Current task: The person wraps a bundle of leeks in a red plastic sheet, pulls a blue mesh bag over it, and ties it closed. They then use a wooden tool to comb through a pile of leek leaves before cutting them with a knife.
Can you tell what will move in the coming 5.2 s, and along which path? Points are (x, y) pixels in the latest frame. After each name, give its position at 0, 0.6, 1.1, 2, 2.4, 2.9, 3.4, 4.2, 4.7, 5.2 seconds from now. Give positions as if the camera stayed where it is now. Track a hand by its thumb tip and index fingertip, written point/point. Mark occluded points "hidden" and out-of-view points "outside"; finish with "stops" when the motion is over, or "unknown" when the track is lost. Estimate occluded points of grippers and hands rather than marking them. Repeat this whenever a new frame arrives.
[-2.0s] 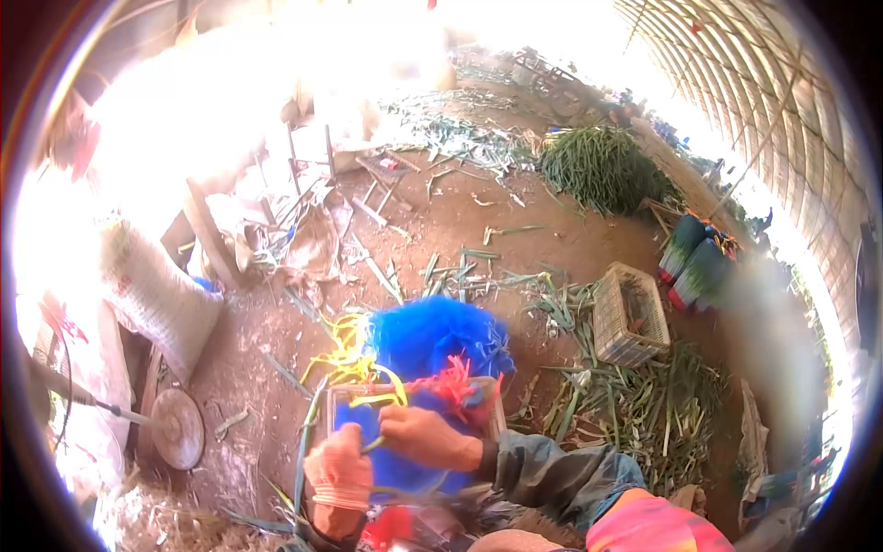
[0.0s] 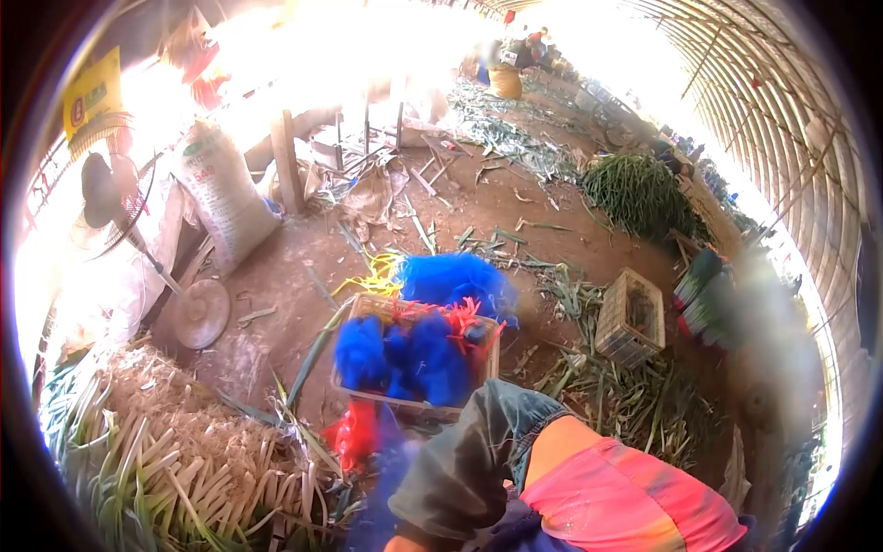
blue mesh bag with yellow drawstring: (379, 497) (323, 550) outside outside outside outside outside outside outside outside
left hand: (284, 502)/(288, 498) outside outside outside outside outside outside outside outside outside
right hand: outside (250, 422)/(244, 416) (298, 545)/(291, 542) outside outside outside outside outside outside outside

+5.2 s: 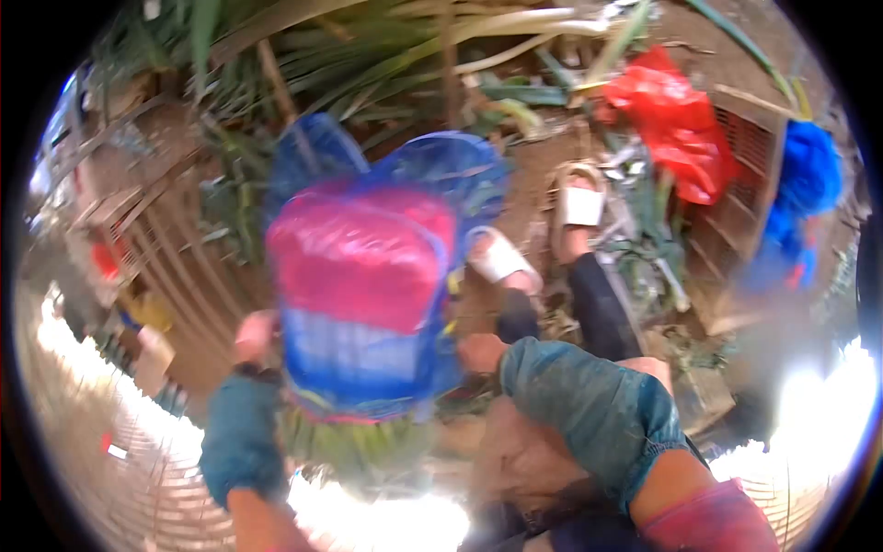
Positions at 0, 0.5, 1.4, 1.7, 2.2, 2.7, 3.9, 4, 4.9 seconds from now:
blue mesh bag with yellow drawstring: (373, 262) (371, 263) (373, 285) (418, 282) stops
bundle of leeks: (359, 338) (359, 338) (347, 332) (399, 455) stops
red plastic bag: (672, 121) (672, 121) (672, 121) (658, 98) (657, 91) (703, 87) (777, 194) stops
wooden stool with woven seat: hidden hidden (623, 298) (623, 298) (623, 298) (623, 298) (623, 298) (612, 350) (614, 408)
left hand: (275, 313)/(278, 319) (276, 290)/(277, 286) (272, 328)/(272, 319) (300, 340)/(278, 324) (299, 334)/(276, 321) (288, 330)/(267, 318) (290, 314)/(275, 308) (297, 314)/(287, 307) unknown
right hand: (438, 357)/(437, 354) (450, 275)/(458, 275) (668, 151)/(690, 131) (665, 98)/(669, 70) (681, 110)/(696, 76) (737, 113)/(738, 103) (661, 361)/(679, 343) (655, 369)/(676, 363) unknown

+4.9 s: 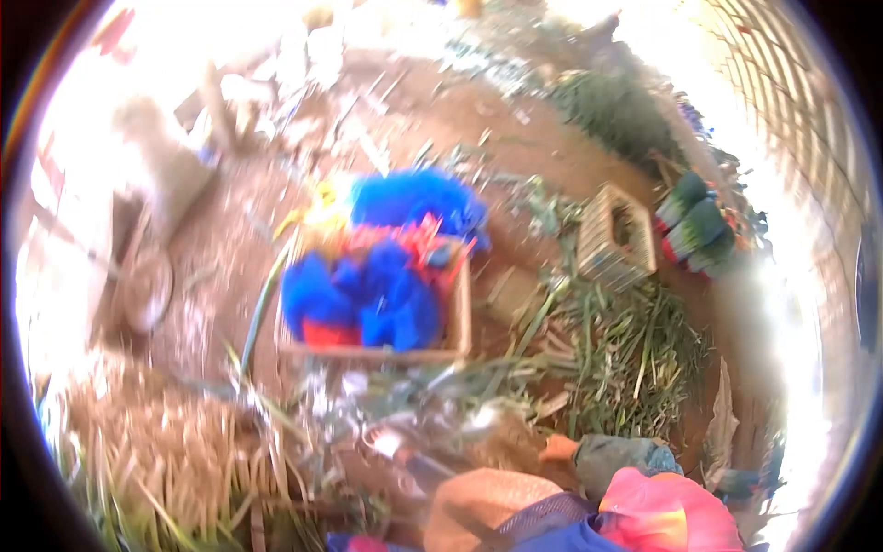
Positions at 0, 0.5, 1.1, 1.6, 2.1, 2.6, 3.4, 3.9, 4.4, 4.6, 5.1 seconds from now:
wooden stool with woven seat: (522, 443) (550, 446) (532, 461) (563, 455) (613, 471) (636, 475) (667, 462) (701, 427) (746, 370) (727, 351) (672, 353)

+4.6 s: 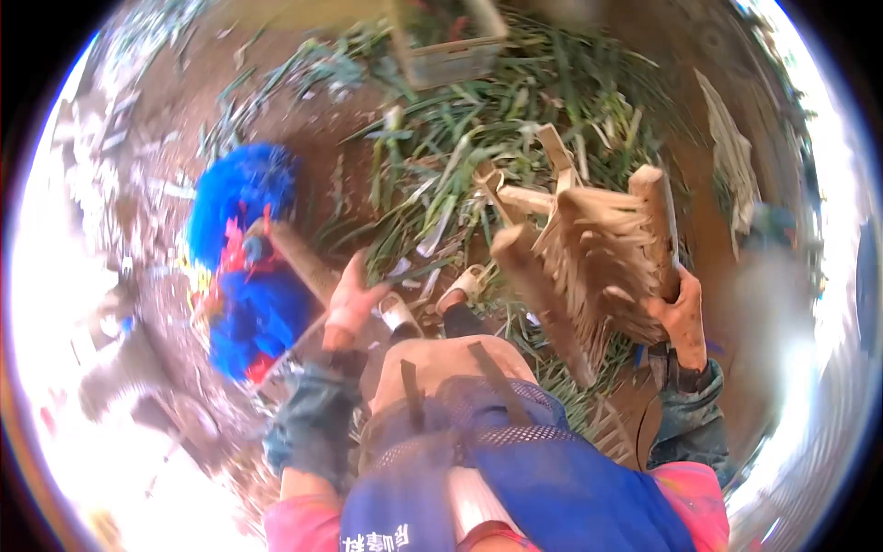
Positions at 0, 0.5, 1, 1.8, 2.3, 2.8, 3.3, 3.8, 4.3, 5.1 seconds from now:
bundle of leeks: (547, 444) (547, 444) (547, 444) (547, 444) (547, 444) (547, 444) (547, 444) (533, 471) (522, 445) (523, 446)
wooden stool with woven seat: (586, 255) (406, 351) (360, 351) (316, 385) (327, 418) (402, 480) (492, 535) (492, 535) hidden hidden
left hand: (390, 287)/(365, 254) (336, 400)/(338, 400) (433, 465)/(435, 461) (461, 484)/(464, 478) (478, 472)/(481, 465) (493, 436)/(493, 427) (514, 438)/(514, 433) (524, 452)/(522, 443) (532, 460)/(534, 449) (536, 468)/(540, 459)
right hand: (645, 300)/(650, 268) (459, 338)/(452, 310) (380, 333)/(371, 320) (313, 374)/(299, 367) (333, 413)/(324, 413) (461, 523)/(458, 526) (534, 494)/(529, 495) (535, 505)/(539, 503) (534, 490)/(530, 479) (551, 475)/(551, 479)

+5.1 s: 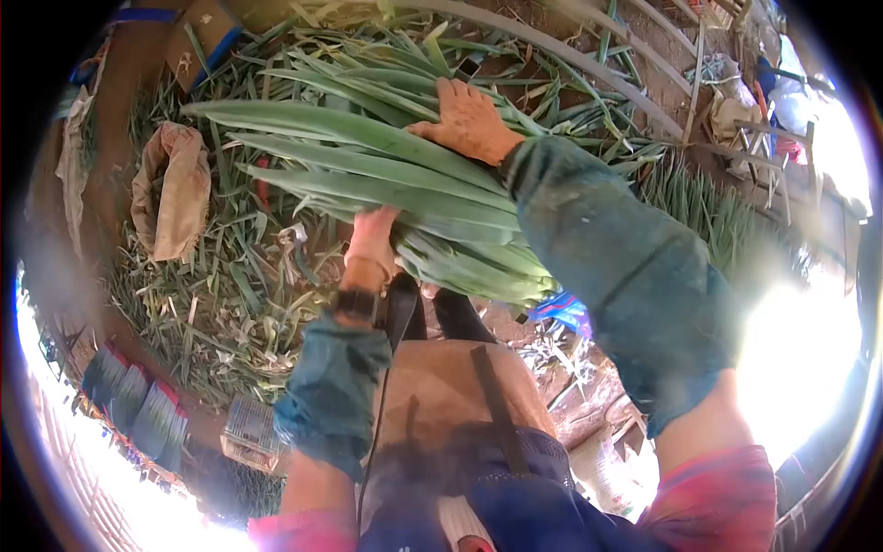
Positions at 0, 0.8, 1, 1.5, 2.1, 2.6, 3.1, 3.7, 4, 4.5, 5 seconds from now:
bundle of leeks: (421, 186) (418, 163) (411, 160) (398, 155) (378, 143) (390, 131) (391, 134) (380, 148) (387, 150) (352, 138) (173, 146)
long knife with red handle: (262, 177) (262, 177) (262, 177) (262, 177) (262, 177) (262, 177) (262, 177) (262, 177) (268, 152) (255, 190) (200, 241)
curled leek leaf: hidden hidden hidden hidden hidden hidden (290, 130) (290, 130) (290, 130) (290, 130) (215, 176)
left hand: (411, 216)/(395, 194) (405, 185)/(390, 206) (400, 181)/(385, 204) (395, 176)/(387, 203) (350, 183)/(361, 185) (378, 188)/(379, 196) (408, 185)/(402, 195) (273, 189)/(275, 195) (269, 184)/(261, 188) (246, 211)/(251, 213) (186, 312)/(215, 293)
right hand: (414, 134)/(446, 89) (406, 131)/(426, 86) (408, 131)/(424, 87) (410, 125)/(419, 92) (378, 92)/(386, 67) (433, 158)/(436, 103) (432, 148)/(437, 108) (447, 159)/(449, 114) (449, 157)/(465, 113) (431, 153)/(433, 107) (268, 215)/(260, 166)

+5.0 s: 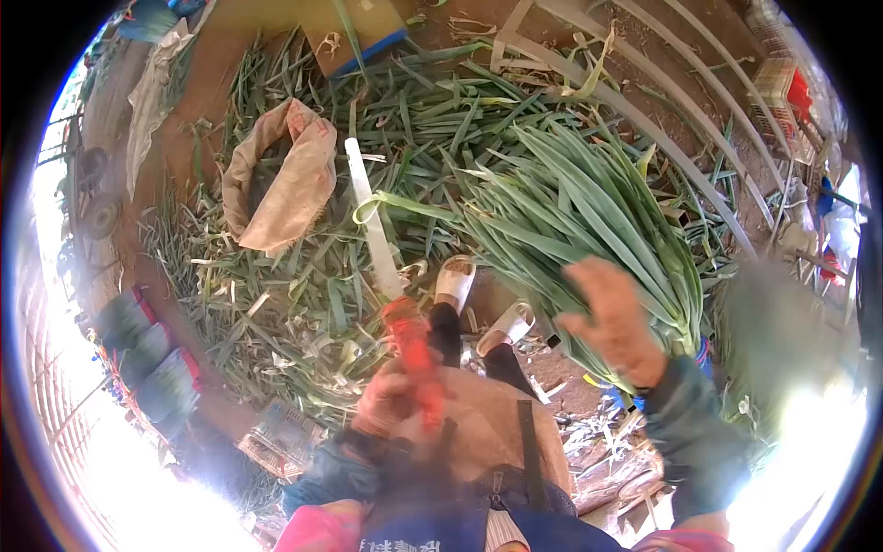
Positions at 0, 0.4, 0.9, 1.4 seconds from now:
long knife with red handle: (390, 283) (399, 277) (340, 210) (362, 243)
curled leek leaf: (393, 203) (393, 186) (388, 112) (314, 226)
left hand: (413, 382)/(438, 361) (429, 413)/(459, 387) (373, 176)/(331, 133) (296, 199)/(295, 198)
right hand: (567, 319)/(572, 270) (421, 373)/(422, 363) (407, 396)/(390, 372) (437, 455)/(413, 422)

